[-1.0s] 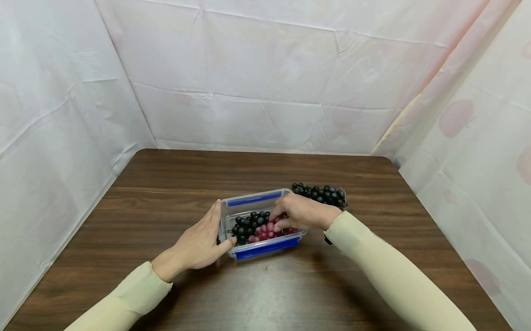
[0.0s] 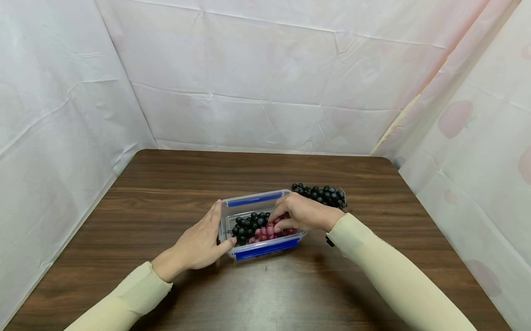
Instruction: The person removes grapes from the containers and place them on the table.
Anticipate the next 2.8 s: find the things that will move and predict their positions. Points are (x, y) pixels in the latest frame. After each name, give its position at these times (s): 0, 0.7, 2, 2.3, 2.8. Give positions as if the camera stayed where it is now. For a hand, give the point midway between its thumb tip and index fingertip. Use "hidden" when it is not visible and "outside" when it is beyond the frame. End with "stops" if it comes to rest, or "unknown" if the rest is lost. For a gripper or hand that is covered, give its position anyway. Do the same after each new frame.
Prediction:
bunch of red grapes: (270, 232) (271, 229) (276, 216) (277, 214) (279, 212)
right hand: (270, 231) (270, 225) (277, 211) (278, 209) (281, 207)

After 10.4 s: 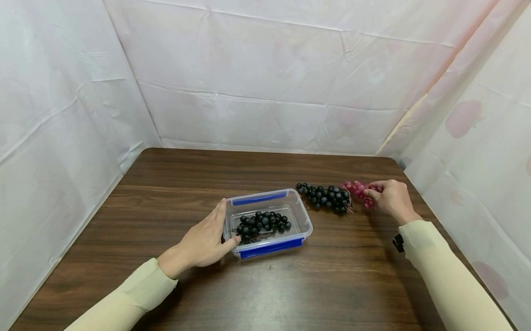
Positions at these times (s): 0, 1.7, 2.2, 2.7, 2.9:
right hand: (369, 189) (367, 191) (362, 182) (353, 181) (346, 182)

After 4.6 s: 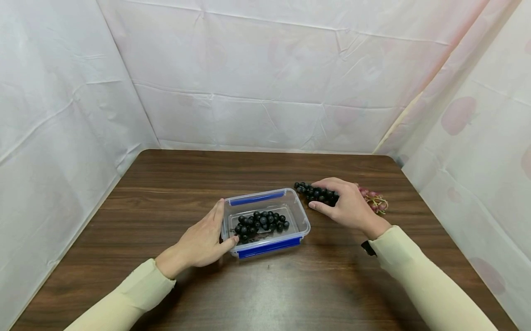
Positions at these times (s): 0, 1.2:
right hand: (311, 196) (287, 204)

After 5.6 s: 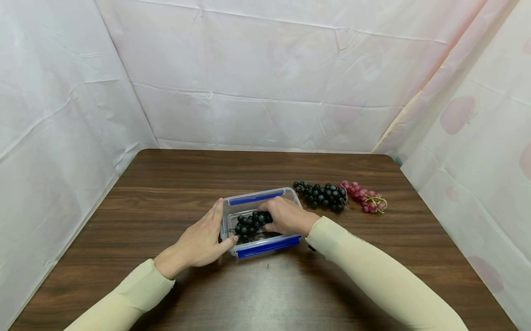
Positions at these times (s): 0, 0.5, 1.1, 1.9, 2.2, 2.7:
bunch of black grapes: (260, 222) (260, 221) (260, 219) (263, 211) (264, 208) (267, 203)
right hand: (258, 220) (257, 220) (257, 220) (260, 211) (262, 206) (266, 202)

